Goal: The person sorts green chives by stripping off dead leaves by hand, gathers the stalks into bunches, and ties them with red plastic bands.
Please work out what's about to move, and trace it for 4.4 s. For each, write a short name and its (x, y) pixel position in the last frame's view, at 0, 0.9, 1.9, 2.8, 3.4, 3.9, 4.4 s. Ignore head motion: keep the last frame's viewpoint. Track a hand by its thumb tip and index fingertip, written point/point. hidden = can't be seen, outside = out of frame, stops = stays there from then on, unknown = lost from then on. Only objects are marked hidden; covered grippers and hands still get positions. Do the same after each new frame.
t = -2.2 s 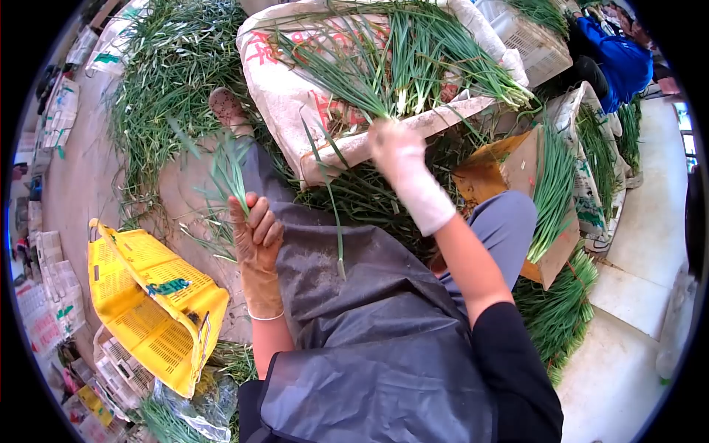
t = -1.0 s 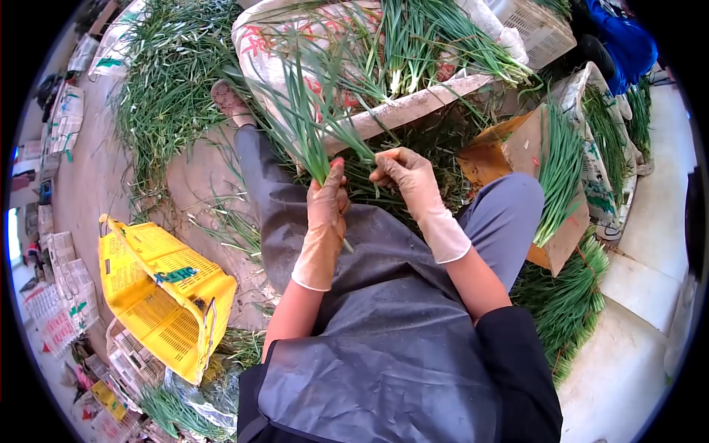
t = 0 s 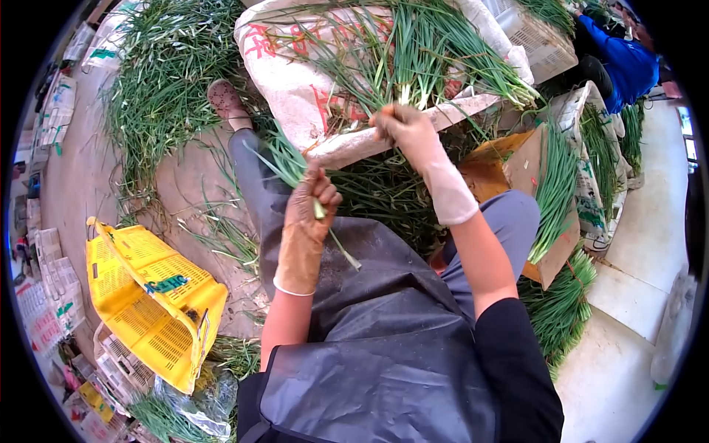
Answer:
bunch of cleaned green chives: (292, 168) (331, 163) (303, 200) (237, 171) (295, 170) (330, 190) (310, 193)
loose bundle of untrimmed chives: (415, 58) (415, 58) (415, 58) (421, 48) (380, 95) stops
left hand: (310, 163)/(319, 168) (368, 181)/(365, 180) (337, 216)/(339, 215) (244, 186)/(254, 175) (317, 172)/(328, 168) (369, 207)/(365, 205) (344, 210)/(348, 202)
right hand: (377, 123)/(376, 129) (387, 193)/(384, 201) (372, 222)/(369, 222) (403, 90)/(428, 78) (422, 117)/(416, 122) (381, 223)/(390, 223) (385, 204)/(379, 211)

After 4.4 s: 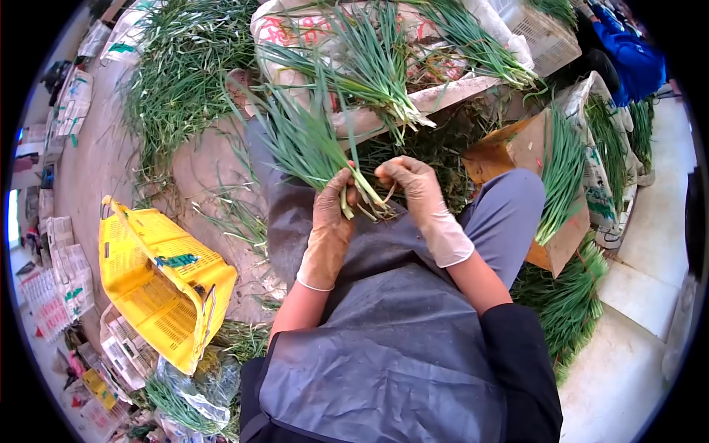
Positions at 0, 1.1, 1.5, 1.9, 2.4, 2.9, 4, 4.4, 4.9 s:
bunch of cleaned green chives: (316, 157) (315, 142) (278, 136) (248, 156) (291, 144) (322, 150) (261, 140) (309, 132) (285, 145)
left hand: (348, 172)/(352, 168) (347, 160)/(349, 155) (306, 149)/(312, 148) (274, 157)/(280, 152) (336, 149)/(336, 146) (348, 164)/(352, 160) (294, 143)/(300, 138) (337, 141)/(339, 140) (335, 154)/(319, 151)
right hand: (385, 165)/(380, 172) (359, 165)/(362, 144) (402, 107)/(408, 101) (382, 150)/(390, 139) (393, 153)/(398, 145) (386, 167)/(377, 169) (380, 103)/(384, 97) (382, 165)/(375, 152) (349, 162)/(350, 162)

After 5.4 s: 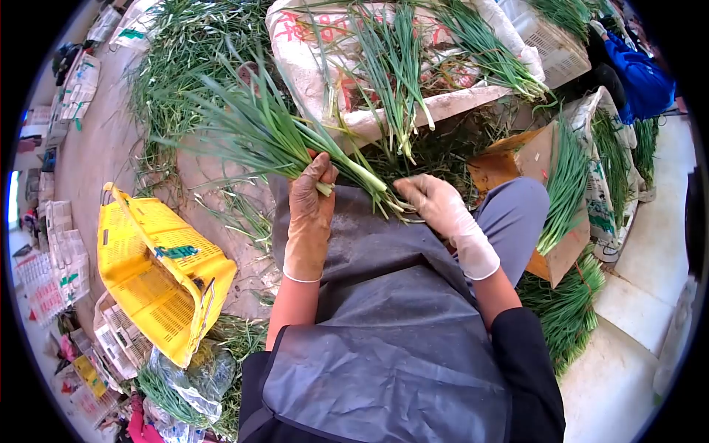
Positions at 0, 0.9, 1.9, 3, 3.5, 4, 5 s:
bunch of cleaned green chives: (277, 144) (231, 157) (319, 143) (270, 200) (170, 198) (192, 184) (279, 162)
left hand: (325, 158)/(315, 149) (259, 158)/(267, 152) (346, 155)/(351, 152) (288, 228)/(300, 212) (201, 218)/(213, 200) (212, 201)/(224, 173) (317, 176)/(321, 170)
right hand: (401, 187)/(399, 187) (418, 187)/(427, 187) (415, 176)/(415, 184) (387, 185)/(384, 167) (391, 169)/(401, 163) (409, 160)/(422, 162) (419, 172)/(423, 168)

